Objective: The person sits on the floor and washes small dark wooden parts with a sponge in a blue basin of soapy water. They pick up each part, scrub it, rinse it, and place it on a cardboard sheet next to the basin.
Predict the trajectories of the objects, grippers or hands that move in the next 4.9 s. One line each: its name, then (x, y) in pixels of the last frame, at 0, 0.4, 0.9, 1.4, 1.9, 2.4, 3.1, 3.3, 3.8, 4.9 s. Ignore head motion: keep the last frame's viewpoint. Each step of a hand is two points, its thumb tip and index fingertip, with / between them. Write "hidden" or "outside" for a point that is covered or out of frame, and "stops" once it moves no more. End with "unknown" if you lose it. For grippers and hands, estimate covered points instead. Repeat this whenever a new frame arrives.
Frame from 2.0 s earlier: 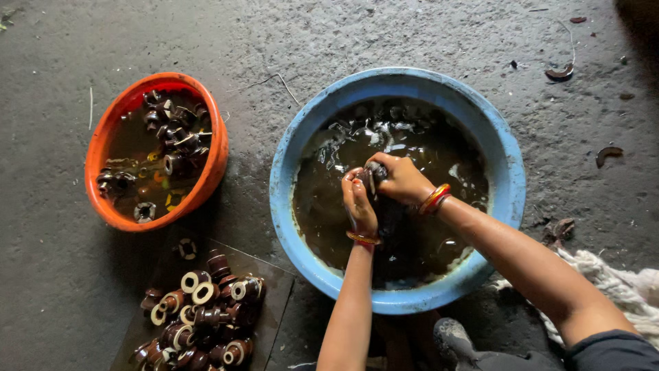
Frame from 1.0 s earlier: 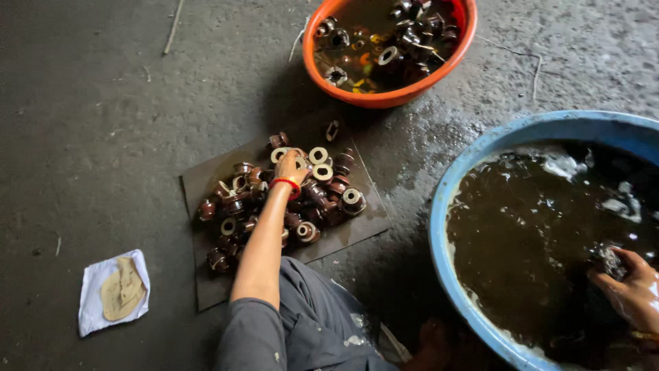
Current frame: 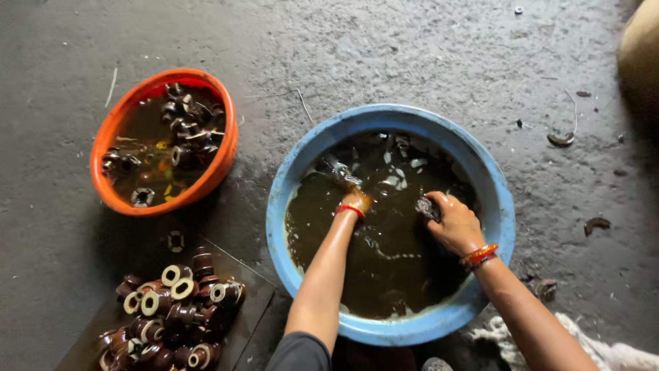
grey scrubbing sponge: (427, 208) (413, 209) (375, 210) (374, 193) (411, 206) (374, 210) (361, 216) (368, 217) (383, 209) hidden
dark brown spool-shaped part: hidden hidden (372, 223) (370, 217) (368, 213) (351, 230) (357, 236) (358, 233) (384, 226) outside
left hand: (370, 200)/(357, 183) (372, 223)/(363, 198) (385, 234)/(374, 207) (380, 228)/(375, 197) (353, 205)/(357, 197) (342, 197)/(357, 203) (343, 195)/(365, 200) (346, 195)/(368, 202) (365, 190)/(387, 197) (108, 352)/(65, 363)
right hand: (429, 220)/(428, 195) (418, 227)/(421, 201) (382, 226)/(369, 211) (374, 196)/(377, 191) (388, 219)/(386, 209) (359, 237)/(344, 207) (366, 238)/(355, 201) (363, 241)/(359, 201) (377, 222)/(371, 209) (413, 208)/(402, 190)

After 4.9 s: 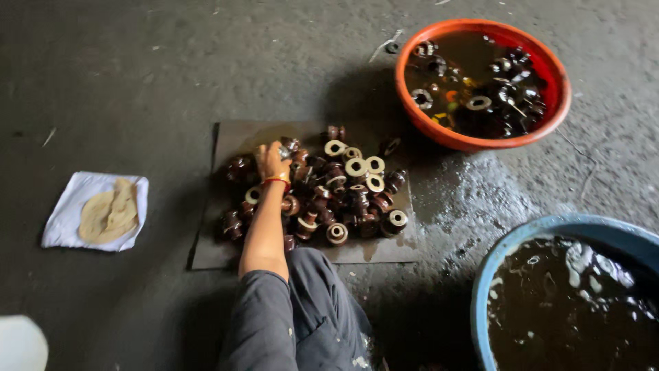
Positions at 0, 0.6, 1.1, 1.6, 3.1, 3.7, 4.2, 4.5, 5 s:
grey scrubbing sponge: hidden outside outside outside (624, 354) (646, 353) (578, 338) (617, 338) (602, 318)
dark brown spool-shaped part: hidden hidden hidden hidden (562, 332) (570, 318) (529, 304) (526, 315) (558, 313)
left hand: (294, 156)/(279, 134) (298, 151)/(303, 133) (435, 169)/(445, 155) (535, 348)/(549, 313) (571, 358)/(588, 318) (582, 344)/(582, 318) (530, 278)/(537, 307) (541, 281)/(557, 316) (562, 297)/(561, 304)
right hand: (594, 362)/(602, 339) outside outside outside (589, 353)/(609, 339) (650, 354)/(644, 349) (564, 344)/(561, 334) (621, 346)/(625, 327) (599, 324)/(609, 321)

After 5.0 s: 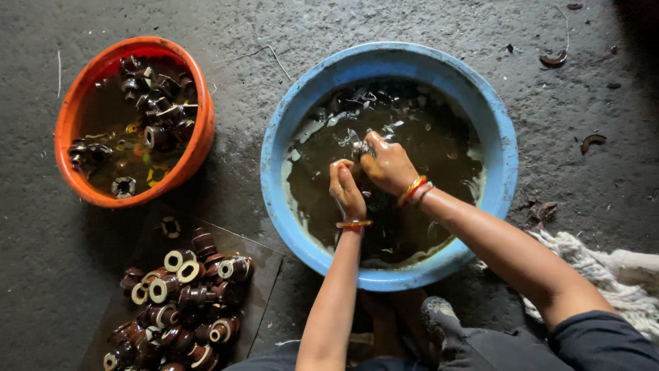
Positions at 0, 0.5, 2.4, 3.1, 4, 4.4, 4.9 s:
grey scrubbing sponge: (362, 150) (365, 150) (435, 147) (420, 155) (429, 149) (429, 151) (410, 146)
dark brown spool-shaped part: (354, 173) (360, 173) (130, 326) hidden hidden hidden hidden
left hand: (341, 166)/(351, 164) (346, 165)/(352, 164) (131, 309)/(118, 325) (175, 187)/(177, 189) (412, 155)/(379, 135) (393, 157)/(366, 125) (365, 183)/(360, 152)
right hand: (365, 156)/(366, 146) (367, 152)/(366, 146) (434, 162)/(439, 154) (422, 157)/(426, 144) (428, 152)/(435, 140) (418, 169)/(421, 142) (417, 154)/(400, 137)

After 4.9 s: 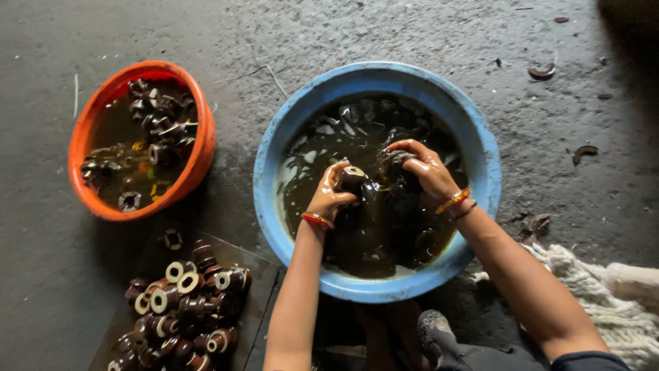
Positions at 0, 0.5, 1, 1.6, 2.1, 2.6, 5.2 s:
grey scrubbing sponge: (396, 160) (360, 173) (368, 155) (366, 169) (343, 175) (346, 178) (423, 141)
dark brown spool-shaped part: (352, 180) (356, 190) (357, 179) (346, 184) (343, 191) (342, 195) hidden
left hand: (357, 196)/(352, 166) (379, 198)/(346, 160) (366, 192)/(352, 163) (324, 168)/(345, 172) (326, 169)/(347, 177) (326, 177)/(334, 173) (158, 281)/(155, 285)
right hand: (403, 167)/(387, 152) (353, 197)/(344, 174) (366, 154)/(362, 154) (379, 179)/(364, 167) (343, 193)/(323, 182) (350, 195)/(334, 168) (427, 152)/(418, 139)

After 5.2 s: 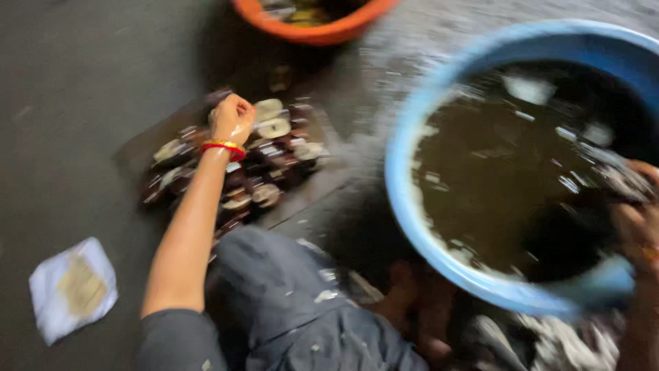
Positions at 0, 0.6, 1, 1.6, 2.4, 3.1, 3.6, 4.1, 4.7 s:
grey scrubbing sponge: (626, 182) (619, 188) (551, 168) (521, 153) (549, 167) (550, 174) (584, 184) (582, 175) (554, 177)
dark brown spool-shaped part: hidden hidden (501, 170) (488, 168) (533, 161) (526, 180) (562, 176) (535, 166) (487, 178)
small brown ring: hidden hidden hidden hidden hidden hidden (425, 69) (403, 62) (378, 53)
left hand: (255, 107)/(249, 108) (481, 187)/(481, 175) (504, 157)/(495, 155) (491, 136)/(493, 149) (545, 154)/(538, 149) (532, 148)/(528, 158) (406, 34)/(456, 54) (503, 150)/(534, 163) (492, 157)/(501, 160)
right hand: (617, 195)/(622, 176) (622, 199)/(637, 174) (545, 179)/(540, 164) (515, 168)/(525, 153) (522, 183)/(560, 150) (526, 192)/(556, 158) (557, 196)/(591, 171) (529, 186)/(577, 148) (561, 172)/(560, 158)

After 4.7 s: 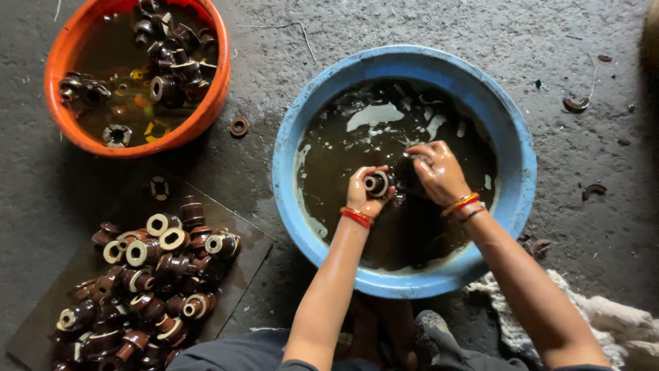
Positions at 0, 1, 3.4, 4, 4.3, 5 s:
grey scrubbing sponge: (412, 165) (380, 170) (458, 140) (469, 147) (454, 151) (416, 159)
left hand: (370, 166)/(378, 166) (355, 158)/(374, 162) (214, 215)/(203, 207) (426, 215)/(406, 188) (440, 236)/(417, 211) (365, 171)/(382, 176)
right hand: (413, 159)/(408, 149) (377, 192)/(366, 177) (456, 154)/(456, 146) (465, 150)/(467, 141) (451, 153)/(456, 145) (420, 170)/(410, 154)

